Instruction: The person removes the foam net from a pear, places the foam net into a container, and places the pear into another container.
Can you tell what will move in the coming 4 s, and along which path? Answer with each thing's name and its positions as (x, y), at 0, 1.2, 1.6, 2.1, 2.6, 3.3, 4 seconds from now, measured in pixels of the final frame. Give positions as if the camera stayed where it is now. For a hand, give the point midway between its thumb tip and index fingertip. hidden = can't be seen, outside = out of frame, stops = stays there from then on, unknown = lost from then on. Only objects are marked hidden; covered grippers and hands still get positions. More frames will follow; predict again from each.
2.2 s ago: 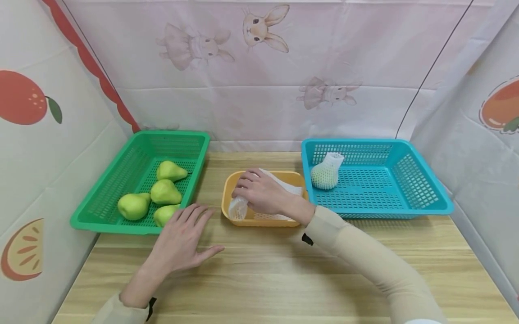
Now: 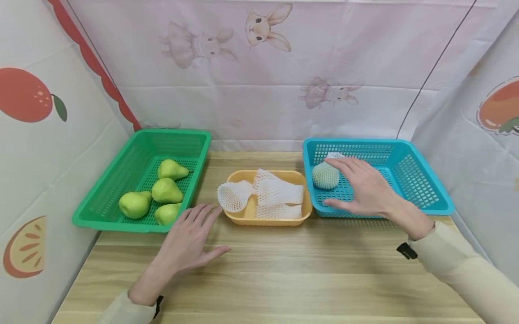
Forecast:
right hand: (321, 182) (340, 159) (341, 161) (338, 166) (333, 173) (323, 172) (319, 174)

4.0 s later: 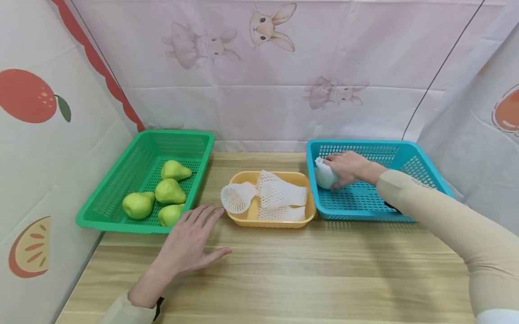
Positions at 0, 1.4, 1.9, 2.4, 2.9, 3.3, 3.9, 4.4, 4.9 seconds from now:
white foam net: (325, 172) (329, 158) (330, 153) (328, 165) (329, 178) (327, 190) (315, 210) (303, 232) (297, 243)
green pear: (326, 176) (330, 164) (330, 160) (325, 171) (324, 183) (320, 194) (309, 215) (298, 236) (294, 248)
right hand: (323, 176) (331, 165) (331, 160) (325, 173) (323, 183) (317, 196) (305, 217) (297, 238) (295, 248)

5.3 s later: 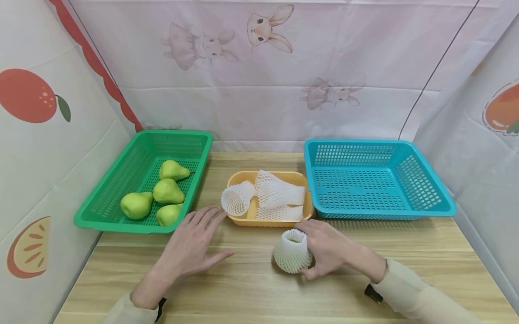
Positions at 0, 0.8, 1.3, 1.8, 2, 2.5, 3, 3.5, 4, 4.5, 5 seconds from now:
white foam net: (293, 249) (295, 252) (296, 251) (295, 252) (295, 252) (295, 251) (297, 251) (297, 250) (295, 244) (289, 239) (287, 232)
green pear: (292, 255) (293, 256) (294, 257) (295, 258) (295, 258) (295, 257) (297, 257) (297, 256) (293, 249) (284, 243) (279, 235)
right hand: (293, 254) (293, 256) (292, 257) (294, 258) (295, 257) (296, 256) (296, 258) (297, 256) (293, 251) (284, 244) (279, 235)

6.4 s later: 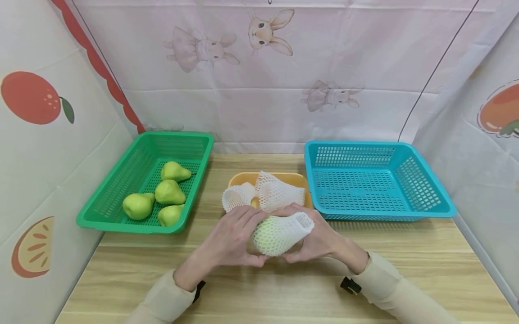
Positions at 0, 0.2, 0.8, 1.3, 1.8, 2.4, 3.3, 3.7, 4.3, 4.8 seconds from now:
left hand: (265, 236) (265, 236) (267, 236) (265, 237) (261, 236) (258, 231) (257, 227) (259, 228) (265, 232) (258, 230)
right hand: (272, 236) (272, 237) (272, 237) (273, 239) (283, 235) (281, 234) (270, 230) (267, 230) (268, 232) (272, 233)

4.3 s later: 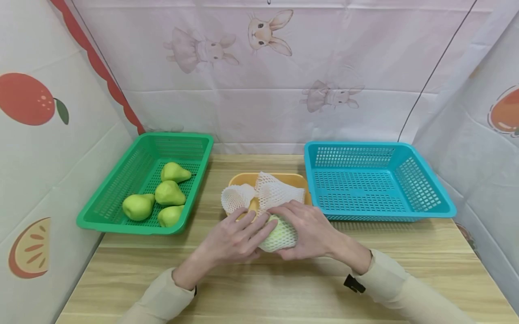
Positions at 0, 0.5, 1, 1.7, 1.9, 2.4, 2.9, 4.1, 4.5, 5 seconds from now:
white foam net: (281, 235) (282, 235) (282, 236) (280, 236) (279, 236) (276, 239) (276, 233) (279, 213) (276, 209) (272, 210)
green pear: (277, 233) (278, 232) (278, 233) (276, 233) (275, 233) (271, 234) (263, 233) (223, 221) (216, 220) (216, 222)
left hand: (265, 232) (258, 231) (257, 232) (262, 234) (261, 233) (261, 236) (254, 233) (211, 222) (205, 220) (204, 223)
right hand: (268, 232) (272, 234) (272, 235) (270, 233) (268, 232) (265, 233) (270, 231) (280, 215) (276, 211) (272, 211)

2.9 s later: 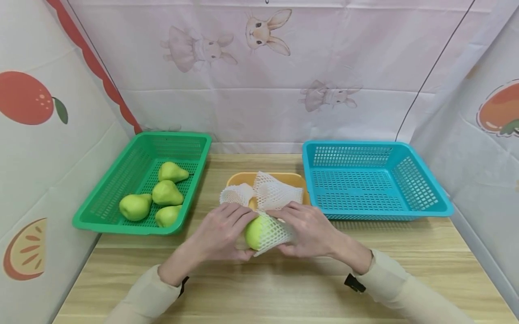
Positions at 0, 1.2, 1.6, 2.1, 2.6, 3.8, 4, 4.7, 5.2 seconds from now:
white foam net: (274, 233) (277, 213) (275, 209) (270, 209) (267, 212) (275, 212) stops
green pear: (261, 233) (221, 221) (214, 220) (214, 222) (212, 222) (183, 202) (179, 198) (162, 181) (163, 180)
left hand: (253, 233) (209, 222) (203, 220) (202, 223) (201, 223) (173, 203) (169, 198) (153, 182) (155, 182)
right hand: (268, 230) (278, 215) (274, 211) (271, 211) (271, 213) (288, 218) (293, 217) (308, 220) (311, 222)

